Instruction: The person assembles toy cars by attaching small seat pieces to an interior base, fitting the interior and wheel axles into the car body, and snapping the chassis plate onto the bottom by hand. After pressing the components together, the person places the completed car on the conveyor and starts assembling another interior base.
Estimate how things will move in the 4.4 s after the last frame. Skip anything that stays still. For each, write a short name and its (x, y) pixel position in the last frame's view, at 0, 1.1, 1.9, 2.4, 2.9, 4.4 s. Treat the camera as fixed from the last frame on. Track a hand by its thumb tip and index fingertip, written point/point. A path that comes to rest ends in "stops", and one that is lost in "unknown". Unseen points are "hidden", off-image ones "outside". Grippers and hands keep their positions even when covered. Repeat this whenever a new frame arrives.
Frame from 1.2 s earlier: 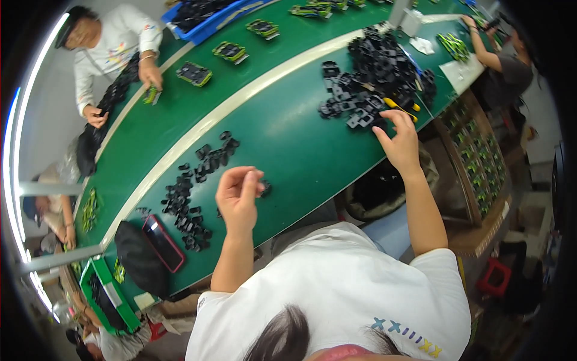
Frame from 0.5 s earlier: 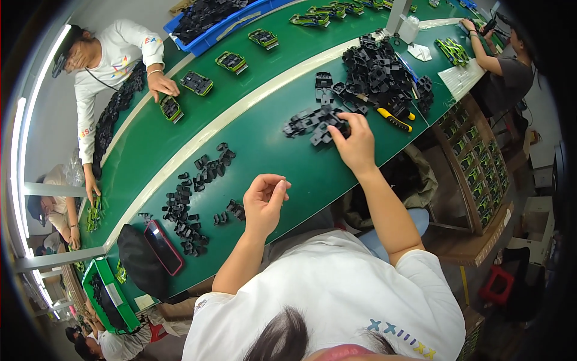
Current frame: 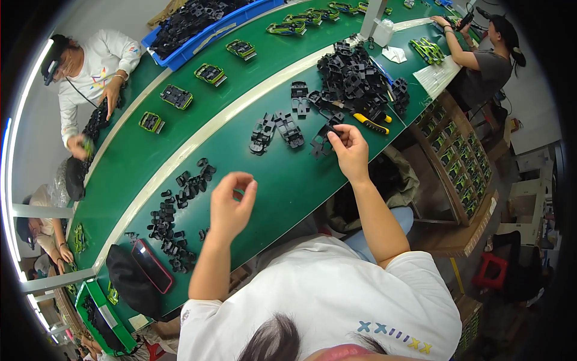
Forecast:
black car interior base: (326, 135) (307, 174) (194, 175) (220, 172) (241, 195) (243, 194)
small black seat piece: hidden hidden (243, 214) (238, 207) (254, 195) (251, 191)
left hand: (253, 183)/(250, 179) (277, 158)/(282, 157) (194, 182)/(196, 182) (223, 190)/(225, 186) (236, 192)/(234, 179) (239, 196)/(232, 185)
right hand: (328, 133)/(333, 128) (313, 162)/(315, 151) (251, 218)/(241, 213) (244, 203)/(239, 199) (263, 190)/(259, 190) (252, 184)/(255, 171)

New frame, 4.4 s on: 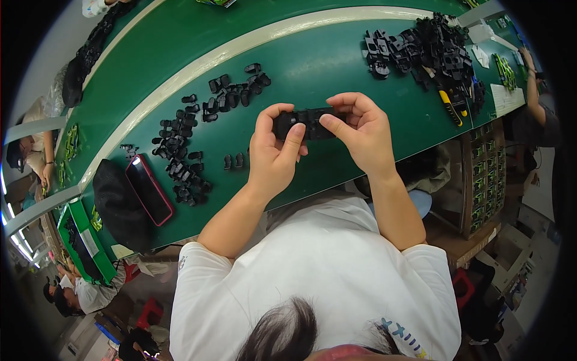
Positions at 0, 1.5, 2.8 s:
left hand: (300, 125)/(290, 108) (292, 142)/(283, 102) (143, 13)/(127, 27)
right hand: (321, 116)/(327, 101) (341, 119)/(342, 83) (352, 96)/(361, 91)

